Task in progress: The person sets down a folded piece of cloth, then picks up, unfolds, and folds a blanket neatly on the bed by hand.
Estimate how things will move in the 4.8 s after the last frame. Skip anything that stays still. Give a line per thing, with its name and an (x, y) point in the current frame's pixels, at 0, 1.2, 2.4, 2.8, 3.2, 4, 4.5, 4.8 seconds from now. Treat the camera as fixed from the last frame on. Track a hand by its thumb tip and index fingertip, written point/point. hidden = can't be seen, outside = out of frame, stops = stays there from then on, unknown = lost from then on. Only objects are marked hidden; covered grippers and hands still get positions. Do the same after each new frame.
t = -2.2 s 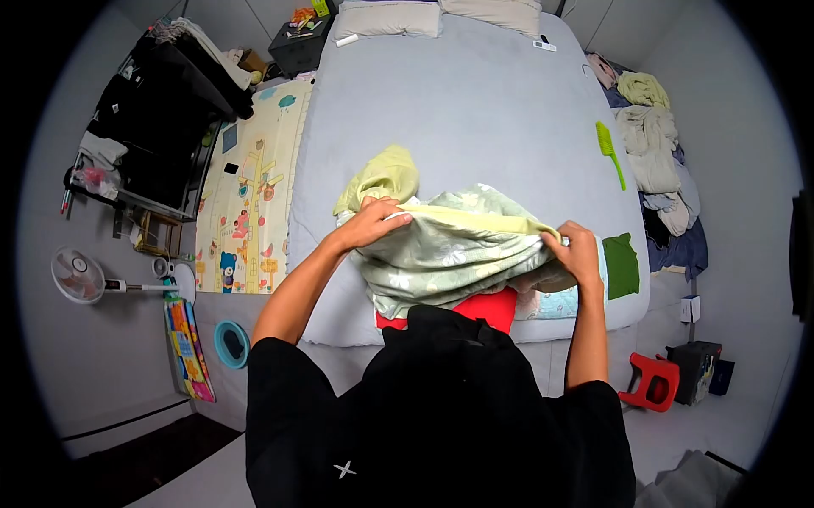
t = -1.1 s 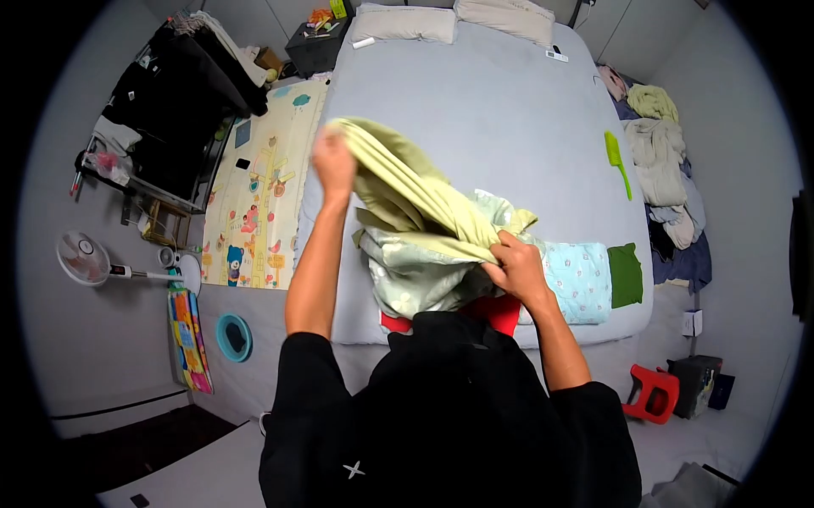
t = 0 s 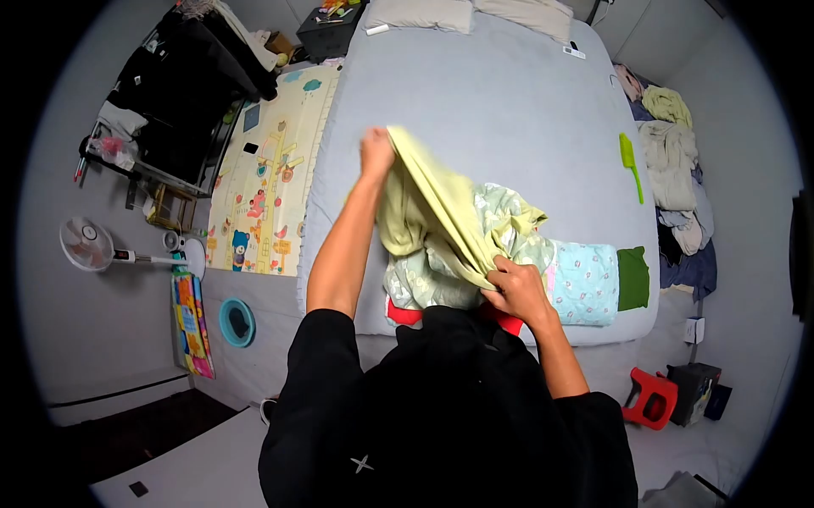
green floral blanket with yellow trim: (452, 231) (458, 219) (459, 225) (457, 224) (452, 226) (467, 226) (461, 215) (472, 215)
left hand: (384, 128)/(389, 136) (400, 159)/(409, 151) (407, 203)/(397, 186) (459, 255)/(458, 244) (431, 253)/(431, 244) (380, 227)/(382, 217) (356, 136)/(363, 132) (417, 227)/(416, 219)
right hand: (487, 292)/(498, 285) (487, 265)/(492, 255) (531, 253)/(537, 247) (528, 261)/(535, 255) (538, 266)/(548, 259) (587, 235)/(595, 240) (576, 231)/(582, 235) (570, 231)/(576, 237)

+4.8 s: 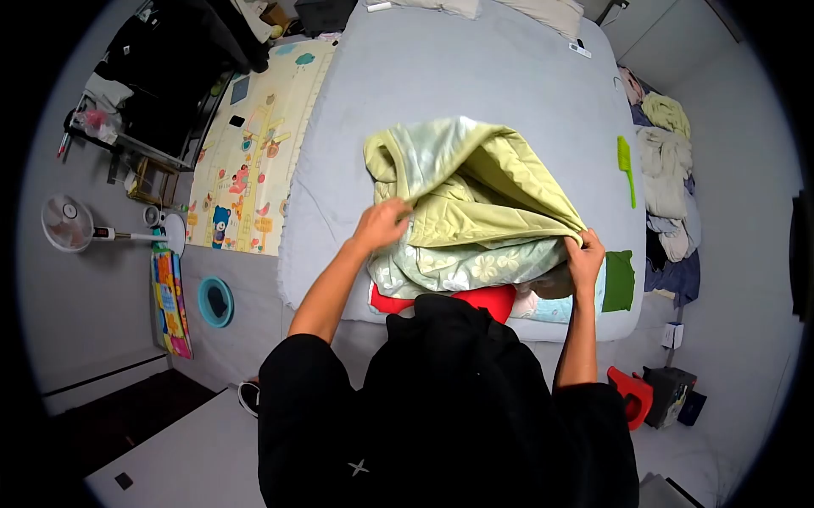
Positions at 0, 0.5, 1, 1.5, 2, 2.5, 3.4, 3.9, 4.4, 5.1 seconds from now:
green floral blanket with yellow trim: (468, 210) (472, 215) (439, 211) (431, 222) (481, 105) (462, 172) (455, 182) (449, 179) (445, 179) (443, 186)
left hand: (409, 218)/(408, 208) (417, 228)/(413, 226) (211, 157)/(222, 154) (352, 268)/(352, 265) (214, 31)/(225, 33) (281, 179)/(284, 174) (475, 222)/(458, 216) (464, 232)/(461, 209) (458, 232)/(458, 216) (451, 244)/(454, 226)
right hand: (569, 237)/(574, 243) (566, 239)/(570, 243) (604, 218)/(614, 212) (506, 287)/(506, 290) (685, 155)/(675, 132) (587, 246)/(588, 241) (511, 258)/(501, 249) (515, 246)/(511, 234) (487, 251)/(482, 249) (466, 245)/(468, 246)

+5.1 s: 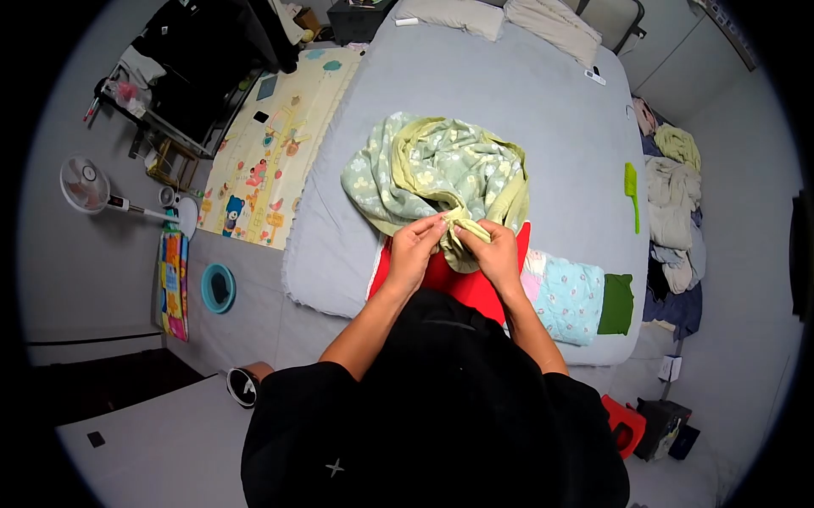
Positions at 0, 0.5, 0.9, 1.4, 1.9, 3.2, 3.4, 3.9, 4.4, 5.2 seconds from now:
green floral blanket with yellow trim: (441, 175) (443, 199) (407, 214) (408, 222) (411, 192) (428, 184) (426, 186) (422, 188) (411, 192) (407, 186)
left hand: (444, 229)/(449, 214) (407, 273)/(410, 253) (233, 299)/(220, 283) (257, 258)/(250, 249) (359, 196)/(354, 189) (363, 197)/(357, 189) (360, 198)/(355, 190) (356, 200)/(345, 189) (312, 224)/(307, 216) (195, 226)/(190, 220)
right hand: (457, 230)/(460, 234) (475, 279)/(480, 268) (501, 240)/(500, 232) (458, 316)/(462, 301) (485, 188)/(490, 179) (506, 171)/(497, 176) (500, 176)/(502, 173) (485, 186)/(494, 177) (498, 175)/(503, 175) (635, 177)/(626, 176)

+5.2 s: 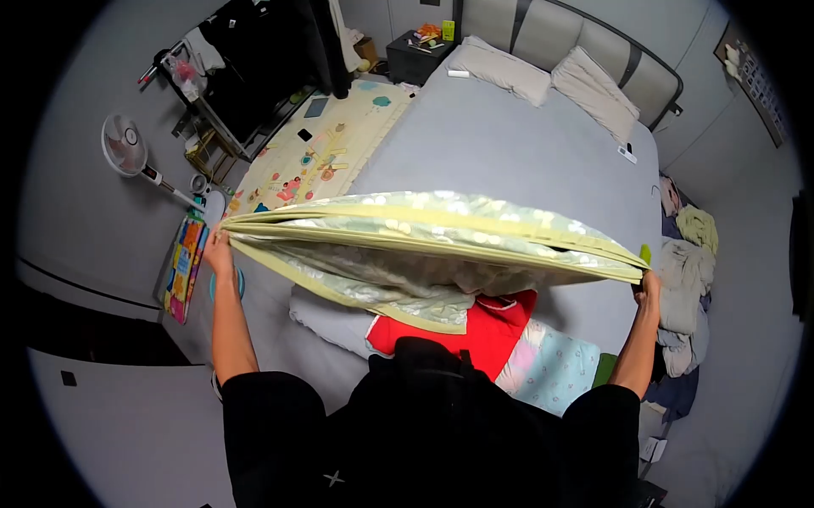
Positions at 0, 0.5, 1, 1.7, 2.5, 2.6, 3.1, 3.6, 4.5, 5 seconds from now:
green floral blanket with yellow trim: (426, 244) (441, 280) (436, 292) (439, 292) (461, 281) (484, 225) (571, 30) (471, 270) (505, 220) (554, 81)
left hand: (224, 229)/(220, 221) (262, 274)/(264, 267) (226, 287)/(223, 284) (219, 266)/(217, 259) (345, 185)/(353, 182) (327, 80)/(345, 75) (248, 37)/(250, 21) (282, 245)/(285, 234) (351, 62)/(360, 58) (211, 61)/(217, 42)
right hand: (644, 263)/(637, 261) (622, 336)/(622, 336) (644, 338)/(652, 327) (653, 336)/(652, 336) (613, 273)/(605, 267) (690, 216)/(684, 206) (780, 300)/(779, 278) (600, 392)/(594, 391) (710, 257)/(706, 241) (764, 338)/(767, 311)

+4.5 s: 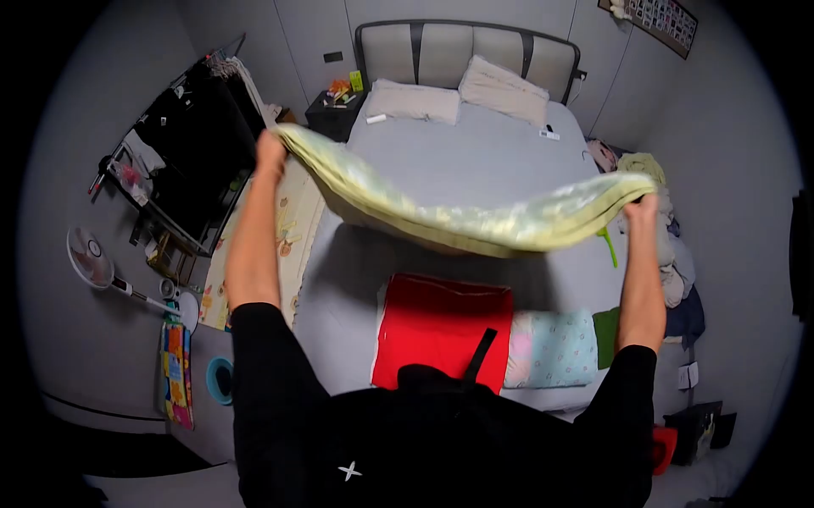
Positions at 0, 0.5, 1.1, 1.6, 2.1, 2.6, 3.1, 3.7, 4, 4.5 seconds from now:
green floral blanket with yellow trim: (452, 226) (440, 98) (437, 299) (439, 300) (444, 301) (415, 277) (404, 277) (410, 277) (417, 272) (422, 265)
left hand: (284, 134)/(291, 129) (171, 154)/(172, 136) (294, 351)/(296, 345) (290, 339)/(293, 334) (332, 316)/(331, 308) (386, 321)/(379, 309) (377, 319)/(368, 314) (379, 259)/(364, 259) (376, 234)/(362, 236) (375, 210)/(362, 213)
right hand: (644, 179)/(635, 169) (723, 211)/(714, 189) (587, 363)/(581, 360) (591, 355)/(588, 350) (566, 333)/(572, 330) (394, 323)/(401, 315) (384, 325)/(381, 313) (420, 330)/(439, 302) (434, 336)/(456, 311) (456, 331)/(426, 335)

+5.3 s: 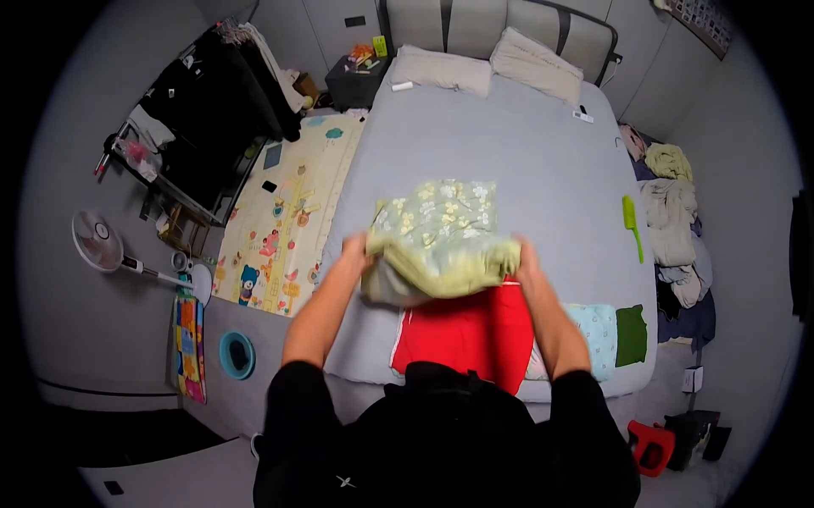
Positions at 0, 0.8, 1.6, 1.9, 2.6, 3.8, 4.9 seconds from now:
green floral blanket with yellow trim: (435, 241) (493, 287) (491, 366) (484, 361) (486, 336) (479, 273) (481, 277)
left hand: (366, 231)/(371, 230) (342, 359)/(344, 349) (402, 423)/(401, 401) (396, 431)/(400, 413) (426, 398)/(421, 382) (441, 235)/(440, 225) (435, 230)/(433, 227)
right hand: (512, 234)/(498, 235) (591, 367)/(591, 341) (549, 424)/(546, 419) (545, 431)/(540, 428) (525, 411)/(528, 404) (473, 277)/(476, 266) (488, 269)/(491, 264)

